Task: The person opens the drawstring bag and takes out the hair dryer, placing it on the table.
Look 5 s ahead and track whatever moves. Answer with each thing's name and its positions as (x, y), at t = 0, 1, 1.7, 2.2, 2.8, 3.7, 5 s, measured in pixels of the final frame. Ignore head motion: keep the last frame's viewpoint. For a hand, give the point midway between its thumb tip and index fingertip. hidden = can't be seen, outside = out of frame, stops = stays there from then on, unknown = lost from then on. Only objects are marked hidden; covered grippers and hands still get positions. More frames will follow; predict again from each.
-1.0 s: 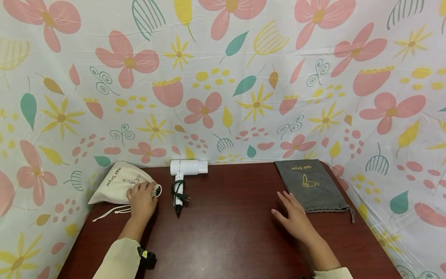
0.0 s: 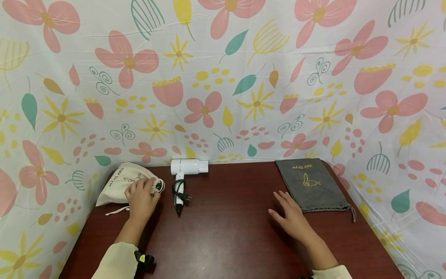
cream drawstring hair dryer bag: (125, 182) (126, 183) (129, 186) (132, 181) (139, 181) (155, 178) (187, 178)
left hand: (163, 185) (154, 181) (143, 173) (135, 169) (135, 165) (151, 163) (187, 170)

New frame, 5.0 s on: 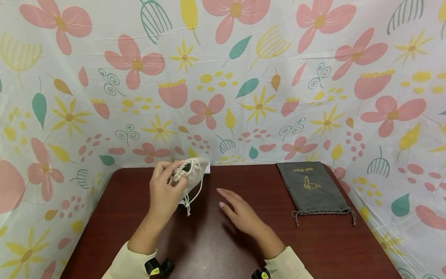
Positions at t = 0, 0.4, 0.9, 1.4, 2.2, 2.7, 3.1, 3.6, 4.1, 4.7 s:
cream drawstring hair dryer bag: (190, 177) (200, 177) (212, 181) (224, 185) (230, 192) (231, 195) (232, 195) (233, 193) (234, 190) (235, 189)
left hand: (190, 169) (202, 173) (213, 178) (226, 188) (236, 207) (237, 212) (238, 214) stops
right hand: (225, 197) (224, 196) (226, 195) (240, 193) (251, 195) (256, 193) (256, 197) (261, 198) (253, 202) (246, 211)

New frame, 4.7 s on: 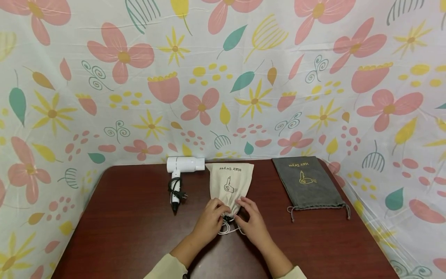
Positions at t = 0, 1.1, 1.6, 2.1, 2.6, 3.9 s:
right hand: (242, 209) (241, 217) stops

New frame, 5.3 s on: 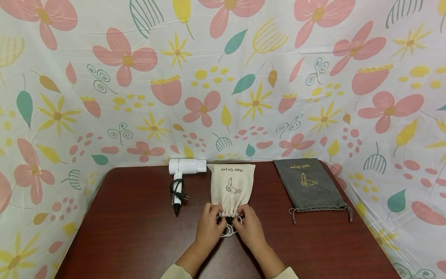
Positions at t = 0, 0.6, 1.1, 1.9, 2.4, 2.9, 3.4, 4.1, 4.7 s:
left hand: (231, 215) (230, 213) (229, 212) (227, 212) (226, 212) (224, 212) (225, 212) (222, 211) (221, 211)
right hand: (244, 216) (243, 215) (245, 215) (247, 216) (250, 216) (251, 217) (248, 216) (251, 215) (256, 216)

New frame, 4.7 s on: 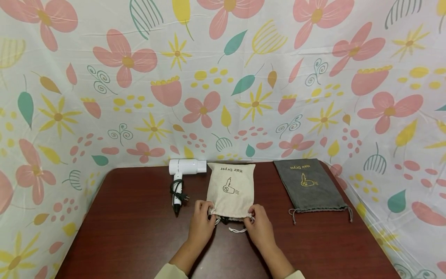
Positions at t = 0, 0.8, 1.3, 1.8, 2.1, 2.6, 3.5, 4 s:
left hand: (221, 211) (217, 211) (214, 209) (212, 209) (212, 209) (213, 210) (217, 217) (230, 228)

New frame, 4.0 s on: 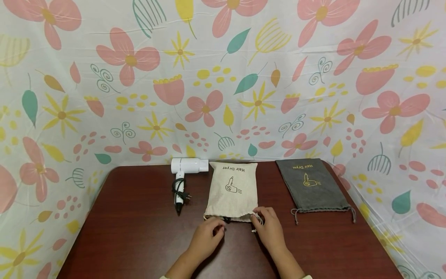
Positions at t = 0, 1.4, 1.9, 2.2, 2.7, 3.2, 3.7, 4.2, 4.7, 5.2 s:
left hand: (232, 227) (233, 212) (233, 210) (232, 207) (229, 205) (227, 203) (228, 203) (226, 201) stops
right hand: (259, 214) (256, 208) (261, 198) (259, 199) (256, 202) (256, 200) (259, 193) (258, 193) (261, 191) (265, 187)

